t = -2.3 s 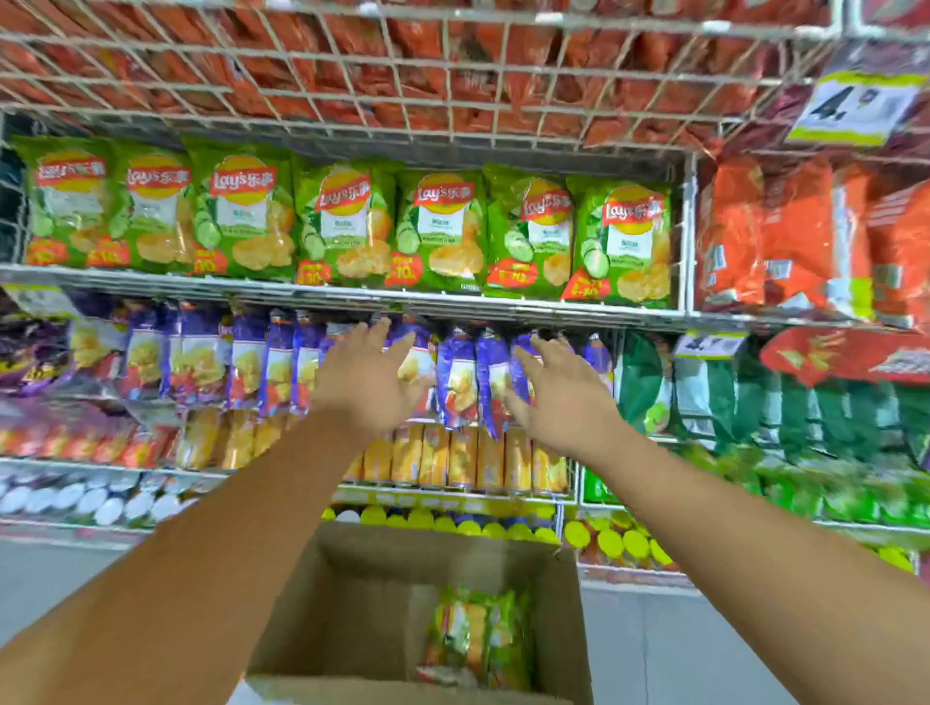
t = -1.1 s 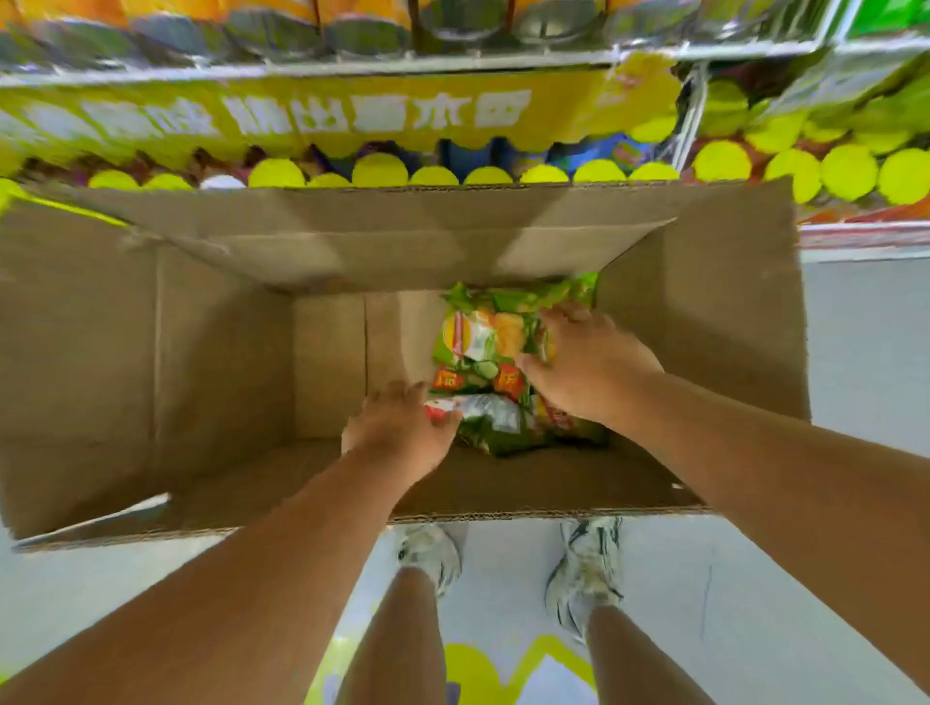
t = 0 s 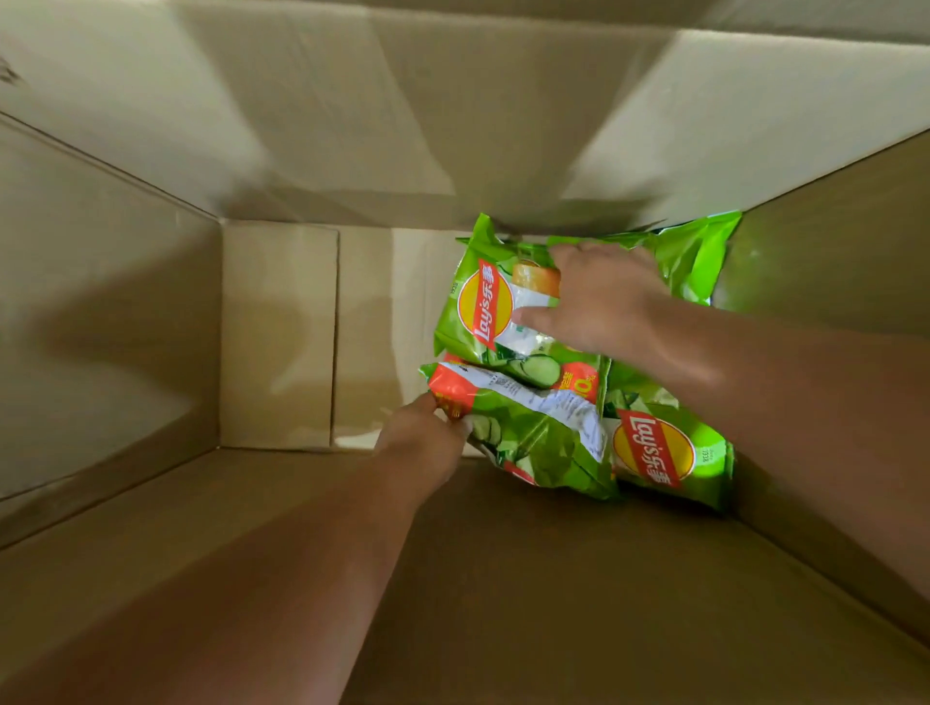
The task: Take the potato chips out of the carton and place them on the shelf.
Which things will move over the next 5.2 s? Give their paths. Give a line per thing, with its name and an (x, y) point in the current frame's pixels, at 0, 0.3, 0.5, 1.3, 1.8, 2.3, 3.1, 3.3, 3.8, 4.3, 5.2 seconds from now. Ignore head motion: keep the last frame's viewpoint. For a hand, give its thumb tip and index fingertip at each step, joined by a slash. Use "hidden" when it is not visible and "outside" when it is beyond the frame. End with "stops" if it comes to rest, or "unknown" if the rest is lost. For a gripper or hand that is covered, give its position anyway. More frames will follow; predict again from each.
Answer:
green Lay's cucumber chip bag: (520, 317) (528, 310) (537, 311) (586, 319) (927, 302) hidden hidden hidden hidden hidden hidden
green Lay's cucumber chip bag: (526, 429) (528, 422) (537, 420) (489, 400) (421, 401) hidden hidden hidden hidden hidden hidden
left hand: (473, 414)/(456, 405) (478, 393)/(454, 441) (486, 385)/(491, 441) (449, 342)/(493, 374) (375, 346)/(332, 341) unknown
right hand: (510, 311)/(555, 267) (518, 315)/(572, 294) (523, 315)/(580, 298) (567, 303)/(623, 317) (891, 252)/(903, 348) unknown

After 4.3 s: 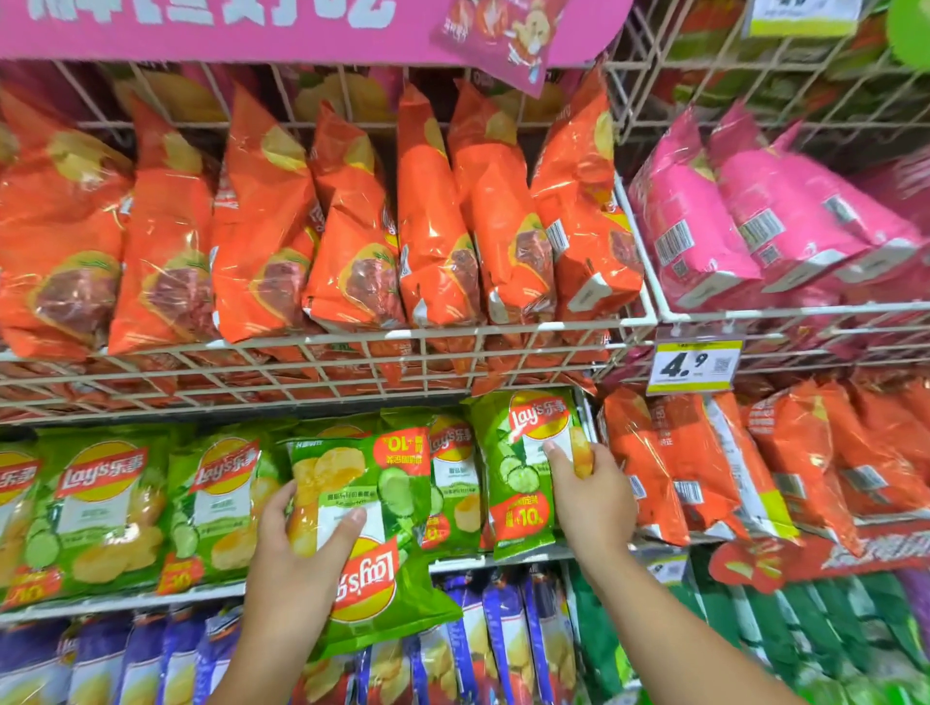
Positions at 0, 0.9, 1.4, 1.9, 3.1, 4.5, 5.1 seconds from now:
green Lay's cucumber chip bag: (535, 465) (524, 455) (528, 459) (530, 521) (537, 478) (532, 459) (529, 459)
green Lay's cucumber chip bag: (363, 531) (349, 541) (357, 541) (375, 586) (413, 587) (383, 597) (378, 598)
left hand: (360, 504)/(299, 473) (345, 516)/(289, 486) (357, 515)/(300, 479) (387, 557)/(360, 490) (419, 560)/(385, 496) (391, 564)/(357, 502) (389, 565)/(358, 496)
right hand: (548, 442)/(581, 448) (497, 432)/(532, 416) (515, 449)/(533, 419) (451, 480)/(461, 440) (495, 430)/(512, 446) (511, 479)/(542, 425) (517, 497)/(553, 426)

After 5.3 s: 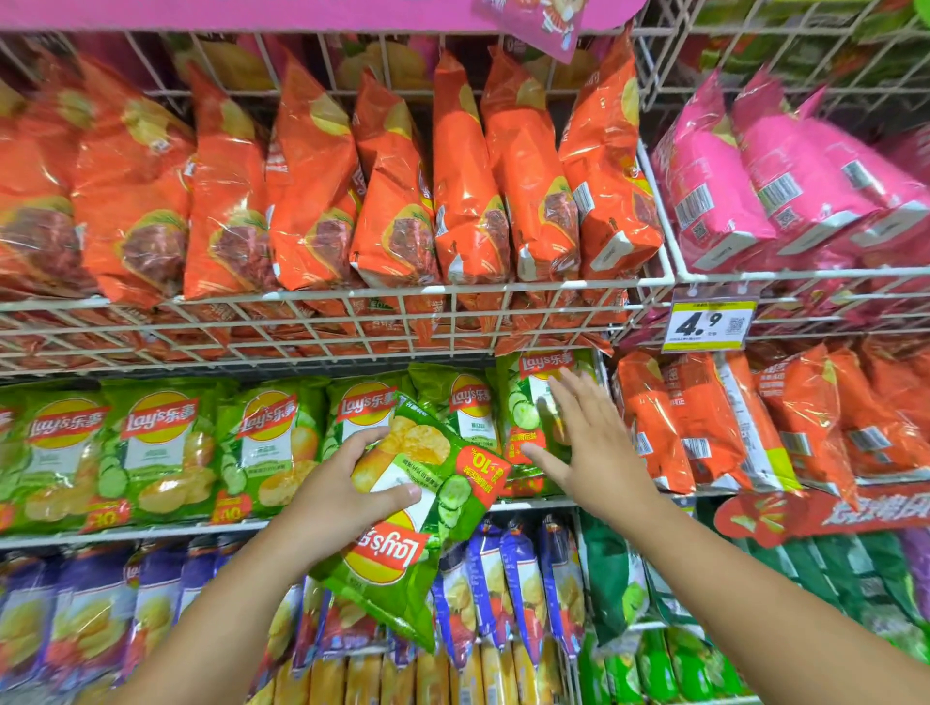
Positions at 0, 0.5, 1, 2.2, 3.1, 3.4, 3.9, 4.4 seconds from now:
green Lay's cucumber chip bag: (407, 512) (404, 536) (448, 453) (449, 413) (457, 420) (455, 416) (456, 407) (454, 408)
left hand: (425, 488)/(400, 426) (431, 535)/(444, 421) (378, 436)/(354, 385) (469, 446)/(448, 370) (482, 452)/(443, 380) (476, 445)/(437, 386) (454, 426)/(444, 383) (445, 430)/(438, 391)
right hand: (523, 444)/(552, 380) (427, 512)/(420, 425) (476, 453)/(475, 458) (527, 454)/(535, 415) (543, 472)/(552, 417) (513, 488)/(516, 435) (491, 474)/(490, 424) (508, 463)/(491, 429)

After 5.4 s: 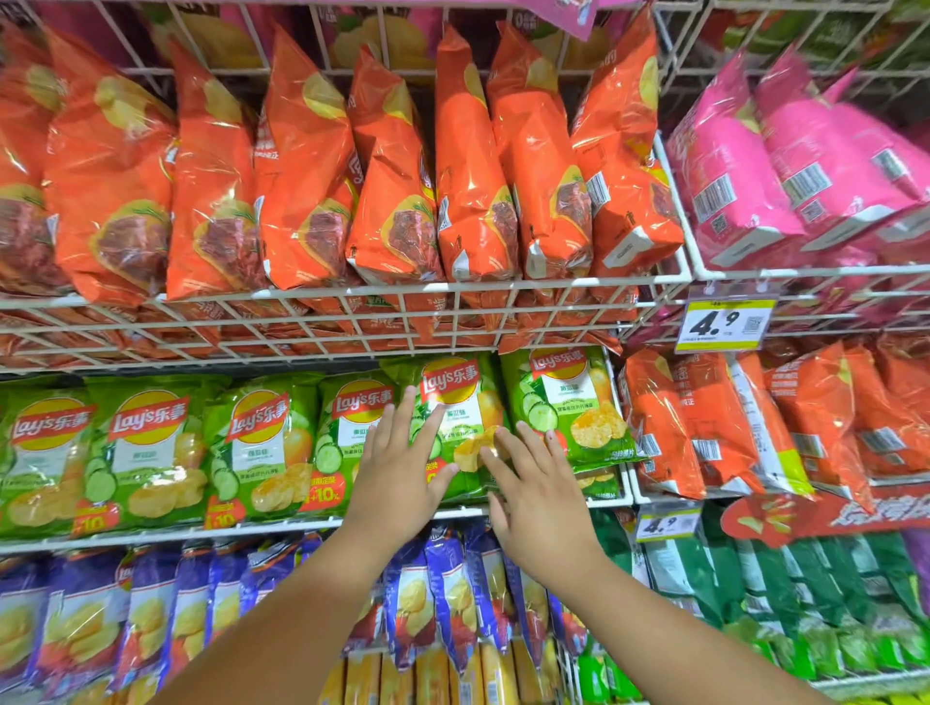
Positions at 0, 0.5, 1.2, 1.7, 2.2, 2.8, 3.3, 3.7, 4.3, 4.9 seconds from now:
left hand: (455, 461)/(440, 401) (458, 497)/(439, 418) (426, 495)/(412, 481) (390, 519)/(402, 504) (405, 503)/(393, 514) (412, 507)/(388, 509) (401, 516)/(391, 498) (406, 594)/(394, 522) outside outside
right hand: (495, 496)/(493, 449) (518, 507)/(513, 465) (510, 489)/(520, 497) (511, 497)/(499, 493) (500, 490)/(509, 492) (511, 503)/(516, 490) (486, 513)/(492, 492) (472, 621)/(483, 553) outside outside

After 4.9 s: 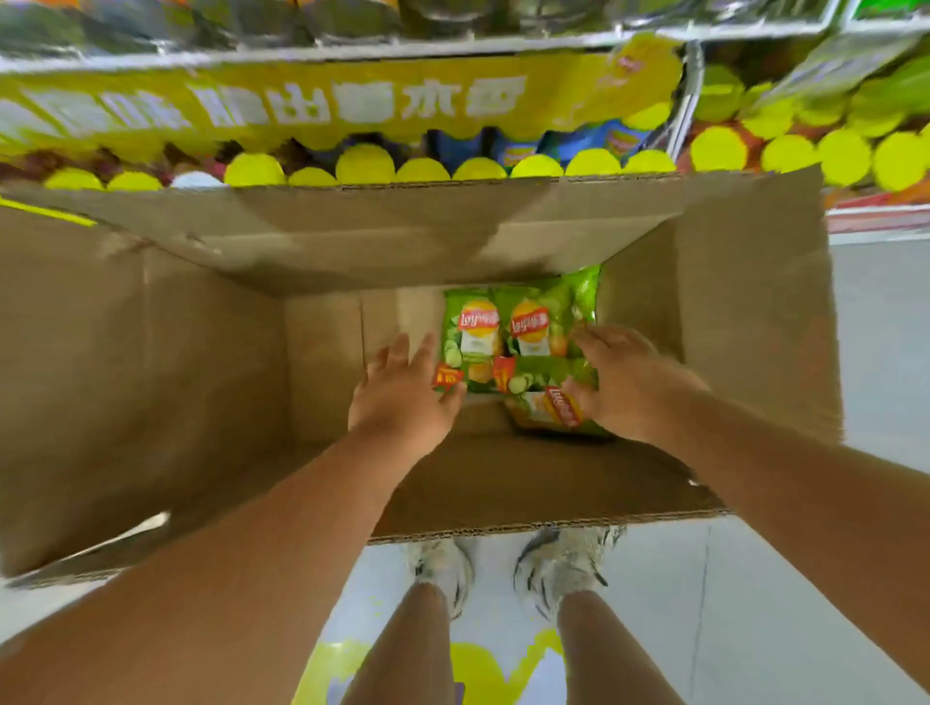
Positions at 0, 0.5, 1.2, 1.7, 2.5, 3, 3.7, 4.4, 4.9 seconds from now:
green Lay's cucumber chip bag: (552, 395) (545, 393) (526, 366) (525, 323) hidden hidden hidden hidden hidden
green Lay's cucumber chip bag: (472, 339) (472, 339) (480, 346) (416, 343) hidden hidden hidden hidden hidden
left hand: (461, 376)/(428, 329) (468, 358)/(438, 333) (461, 360)/(447, 355) (411, 352)/(393, 345) unknown
right hand: (561, 375)/(574, 324) (566, 416)/(591, 392) (551, 362)/(561, 347) (561, 298)/(558, 288) unknown

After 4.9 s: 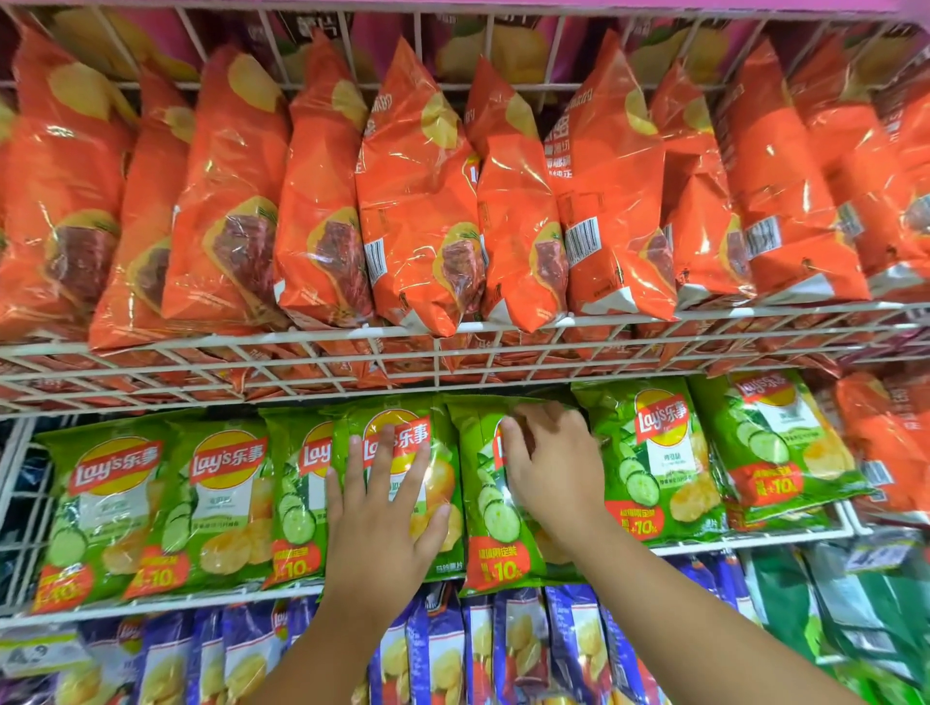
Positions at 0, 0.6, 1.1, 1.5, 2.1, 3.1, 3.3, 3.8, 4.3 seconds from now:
green Lay's cucumber chip bag: (520, 491) (518, 473) (522, 460) (521, 457) (526, 465) (523, 460) (518, 461) (518, 454) (515, 450)
left hand: (441, 503)/(419, 444) (429, 497)/(411, 440) (437, 479)/(418, 424) (446, 468)/(420, 414) (451, 484)/(415, 427) (432, 520)/(406, 447) (439, 526)/(407, 448) (444, 550)/(411, 470) (445, 543)/(409, 469)
right hand: (512, 422)/(516, 416) (480, 473)/(493, 424) (485, 446)/(512, 408) (503, 431)/(520, 414) (507, 483)/(527, 426) (500, 461)/(512, 419) (510, 489)/(528, 429) (511, 500)/(525, 443) (516, 509)/(532, 444)

